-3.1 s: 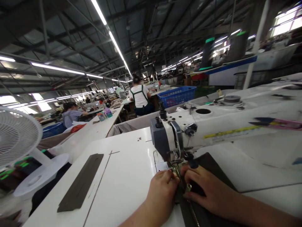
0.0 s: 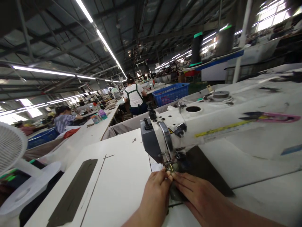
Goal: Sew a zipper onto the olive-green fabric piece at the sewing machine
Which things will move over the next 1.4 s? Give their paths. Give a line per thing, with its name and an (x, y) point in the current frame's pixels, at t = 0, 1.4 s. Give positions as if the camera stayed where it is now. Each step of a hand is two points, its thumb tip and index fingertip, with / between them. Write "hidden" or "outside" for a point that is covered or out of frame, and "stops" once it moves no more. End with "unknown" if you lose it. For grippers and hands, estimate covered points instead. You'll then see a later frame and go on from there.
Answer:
olive-green fabric piece with gold zipper: (193, 173) (186, 163)
left hand: (171, 184)/(177, 180) (167, 177)/(170, 178)
right hand: (189, 196)/(170, 185) (183, 174)/(168, 172)

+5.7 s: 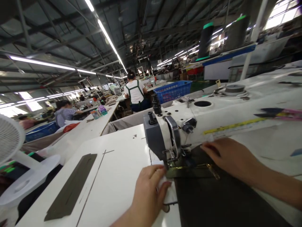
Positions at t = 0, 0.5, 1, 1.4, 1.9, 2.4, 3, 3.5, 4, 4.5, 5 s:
olive-green fabric piece with gold zipper: (212, 195) (216, 197) (217, 193) (211, 190) (207, 181) (206, 174) (207, 173) (207, 173) (206, 173) (205, 175) (204, 177)
left hand: (168, 178)/(169, 171) (169, 176)/(174, 176) (170, 175)/(174, 177) (169, 171)/(171, 177) (166, 167)/(169, 175) (168, 168)/(169, 173) (168, 168)/(167, 174) (168, 168)/(167, 173) (168, 167)/(168, 171) (166, 166)/(168, 170) (165, 168)/(168, 173)
right hand: (201, 148)/(203, 151) (184, 174)/(173, 167) (185, 173)/(173, 168) (183, 169)/(171, 167) (184, 168)/(171, 167) (182, 167)/(165, 160) (179, 167)/(166, 158) (180, 167)/(167, 159) (190, 156)/(183, 158) (188, 148)/(194, 162) (187, 148)/(193, 162)

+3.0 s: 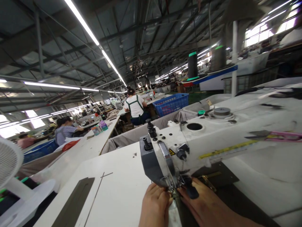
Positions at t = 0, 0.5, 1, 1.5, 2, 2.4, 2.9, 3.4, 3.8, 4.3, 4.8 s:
olive-green fabric piece with gold zipper: (216, 203) (216, 203) (215, 204) (213, 207) (213, 210) (216, 209) (215, 210) (216, 205) (217, 210) (226, 208) outside
left hand: (172, 197)/(172, 204) (172, 197)/(172, 203) (172, 196)/(173, 201) (170, 194)/(173, 199) (169, 197)/(173, 204) (172, 198)/(174, 205) (172, 200)/(173, 207) (174, 199)/(174, 207) (175, 201)/(174, 208) (172, 210)/(177, 204) outside
right hand: (184, 195)/(169, 184) (185, 196)/(170, 185) (193, 183)/(186, 185) (190, 172)/(199, 189) (190, 172)/(199, 190) (189, 172)/(198, 188) (189, 172)/(195, 188) (185, 199)/(172, 190) (186, 195)/(178, 191) (193, 198)/(182, 188) outside

